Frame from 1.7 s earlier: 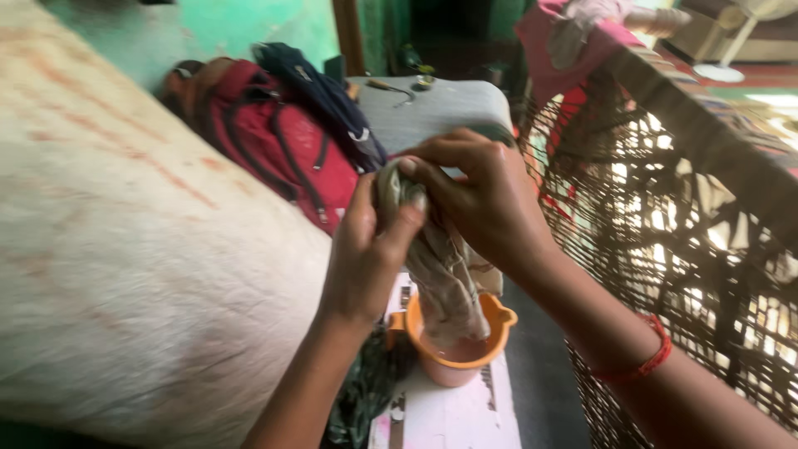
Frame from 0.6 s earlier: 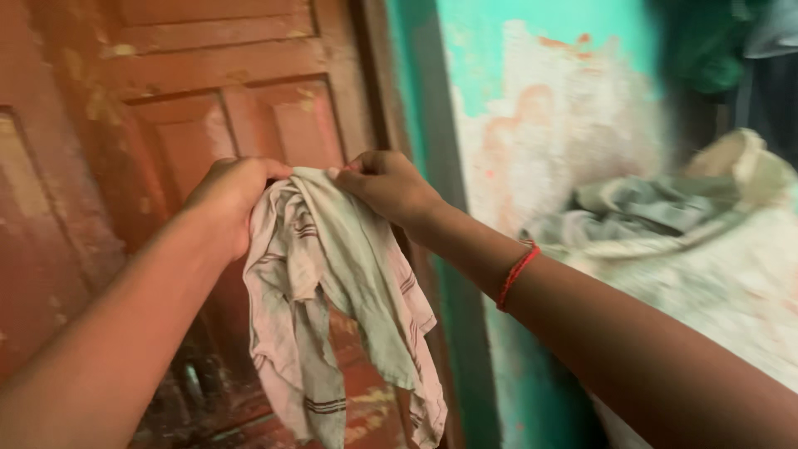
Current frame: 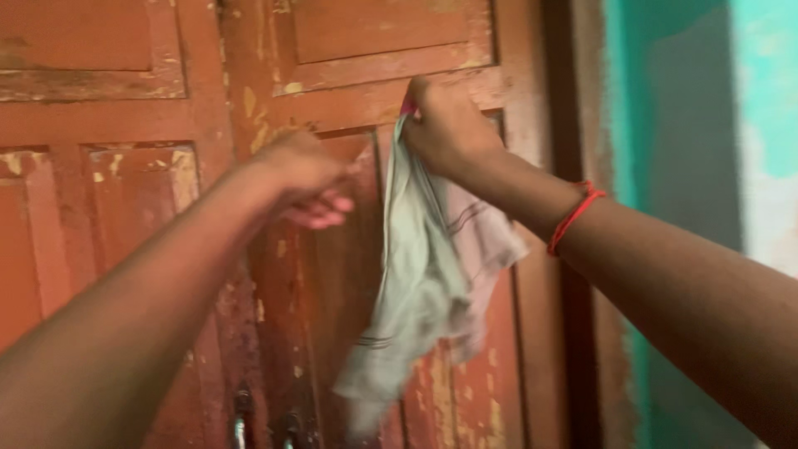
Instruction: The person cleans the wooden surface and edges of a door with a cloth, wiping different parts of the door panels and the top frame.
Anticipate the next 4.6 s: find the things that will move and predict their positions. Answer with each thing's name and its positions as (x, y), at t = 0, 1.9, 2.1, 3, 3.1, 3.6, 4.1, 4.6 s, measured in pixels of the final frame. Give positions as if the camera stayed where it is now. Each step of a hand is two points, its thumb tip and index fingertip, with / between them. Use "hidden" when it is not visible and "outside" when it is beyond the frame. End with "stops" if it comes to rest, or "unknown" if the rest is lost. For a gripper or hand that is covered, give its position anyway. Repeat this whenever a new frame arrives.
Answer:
off-white striped cloth: (424, 262) hidden (348, 107) (330, 153) (330, 142) (257, 131) (78, 95) outside

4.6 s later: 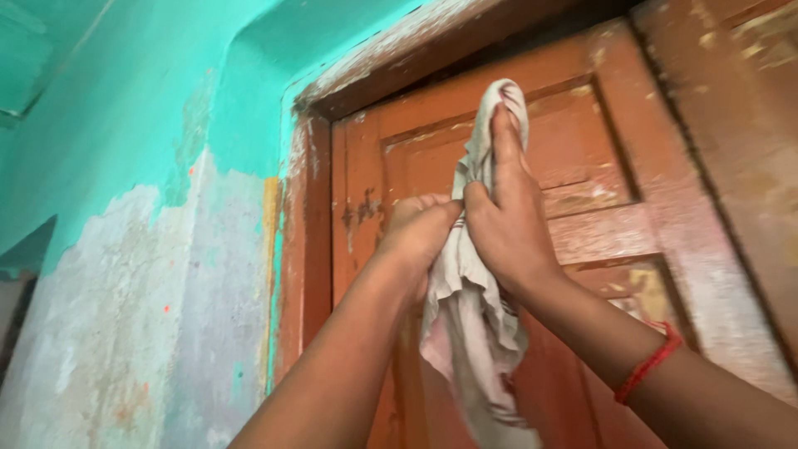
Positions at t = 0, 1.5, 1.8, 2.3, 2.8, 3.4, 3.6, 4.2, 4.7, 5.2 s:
off-white striped cloth: (474, 268) (306, 315) (308, 351) (307, 382) (311, 339) (314, 283) (314, 270) (314, 305) (309, 347) (306, 399)
left hand: (463, 203)/(478, 210) (272, 353)/(277, 308) (272, 390)/(281, 341) (273, 421)/(281, 372) (288, 367)/(286, 329) (294, 305)/(288, 273) (292, 280)/(288, 253) (291, 324)/(296, 289) (289, 377)/(293, 337) (286, 445)/(291, 395)
right hand: (478, 181)/(507, 102) (293, 299)/(319, 263) (296, 333)/(320, 293) (293, 369)/(318, 323) (294, 323)/(318, 277) (299, 264)/(315, 226) (299, 243)/(314, 208) (303, 285)/(320, 250) (302, 333)/(320, 291) (299, 396)/(315, 352)

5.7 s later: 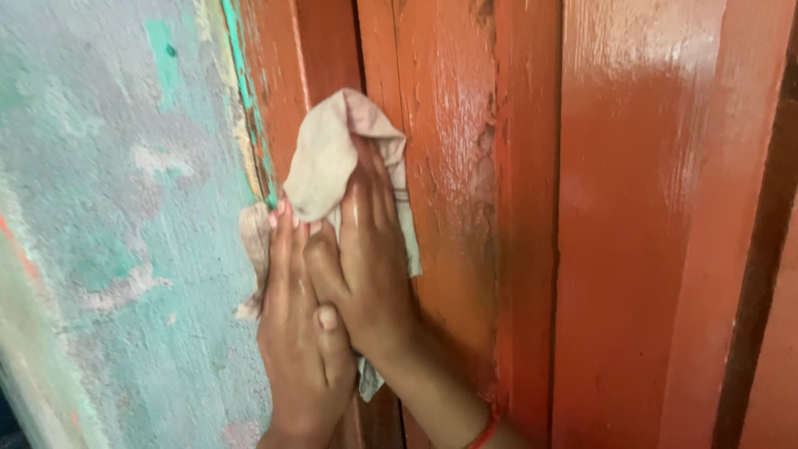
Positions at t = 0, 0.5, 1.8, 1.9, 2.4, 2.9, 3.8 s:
off-white striped cloth: (339, 206) (356, 343) (323, 41) (319, 6) outside outside outside
left hand: (319, 299)/(311, 223) (342, 440)/(334, 361) outside outside outside outside outside
right hand: (326, 219)/(348, 140) (342, 371)/(370, 285) outside outside outside outside outside

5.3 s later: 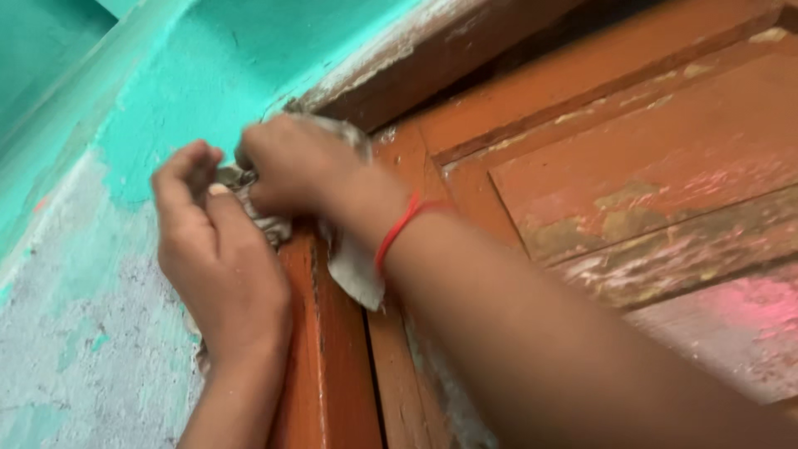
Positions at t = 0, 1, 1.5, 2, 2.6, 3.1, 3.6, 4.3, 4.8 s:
off-white striped cloth: (305, 206) (295, 210) (302, 217) (295, 221) (288, 177) (283, 158) (296, 166) (284, 178) (281, 190)
left hand: (228, 190)/(222, 153) (221, 188)/(198, 152) (220, 193)/(204, 158) (217, 196)/(193, 157) (233, 195)/(185, 154) (231, 199)/(195, 144) (220, 186)/(197, 152) (212, 226)/(210, 167) (248, 218)/(233, 160)
right hand: (258, 177)/(259, 166) (223, 181)/(254, 165) (230, 164)/(255, 140) (242, 180)/(263, 168) (269, 154)/(275, 144) (257, 135)/(256, 127) (245, 153)/(261, 152) (242, 168)/(253, 169) (253, 197)/(255, 171)

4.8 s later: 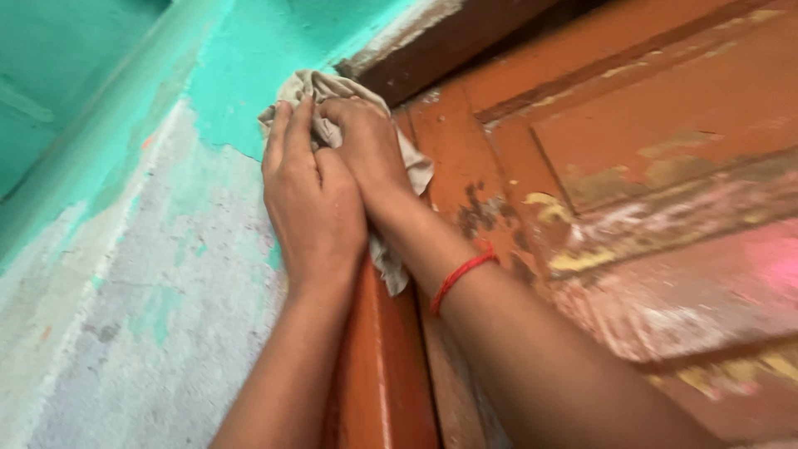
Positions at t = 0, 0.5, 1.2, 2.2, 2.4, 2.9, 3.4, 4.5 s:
off-white striped cloth: (339, 137) (363, 221) (371, 254) (385, 432) outside outside outside hidden
left hand: (314, 156)/(300, 105) (370, 237)/(344, 211) (353, 249)/(347, 202) outside/(333, 350) outside/(350, 381) outside/(370, 439) outside unknown
right hand: (312, 144)/(313, 121) (347, 224)/(346, 183) (339, 259)/(346, 218) outside/(357, 405) outside/(366, 418) outside outside unknown

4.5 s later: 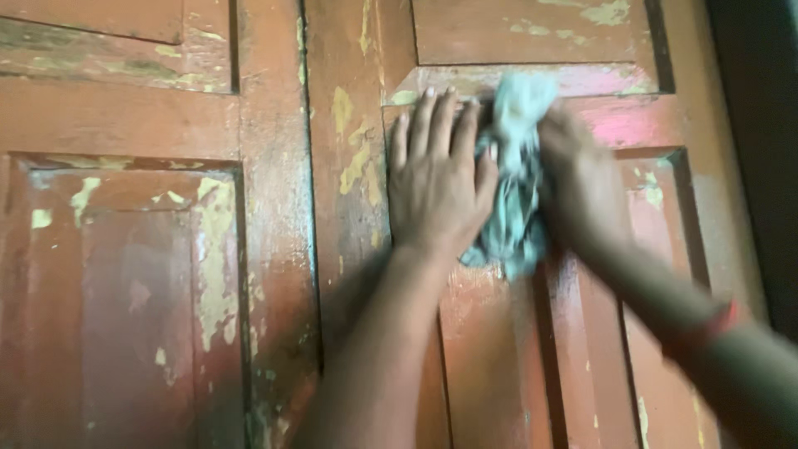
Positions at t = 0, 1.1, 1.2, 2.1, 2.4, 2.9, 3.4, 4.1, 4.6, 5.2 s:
off-white striped cloth: (514, 181) (563, 292) (562, 321) (602, 376) (594, 338) (596, 258) (641, 267) (627, 380) (635, 257) (597, 278)
left hand: (487, 142)/(465, 98) (569, 203)/(562, 143) (568, 200)/(564, 141) (574, 202)/(554, 136) (572, 201)/(554, 137) stops
right hand: (535, 170)/(530, 134) (604, 280)/(595, 241) (610, 306)/(599, 269) (617, 378)/(607, 342) (616, 328)/(601, 295) (629, 224)/(610, 198) (692, 271)/(679, 238) (647, 389)/(623, 338) (659, 263)/(671, 215) (622, 305)/(617, 259)

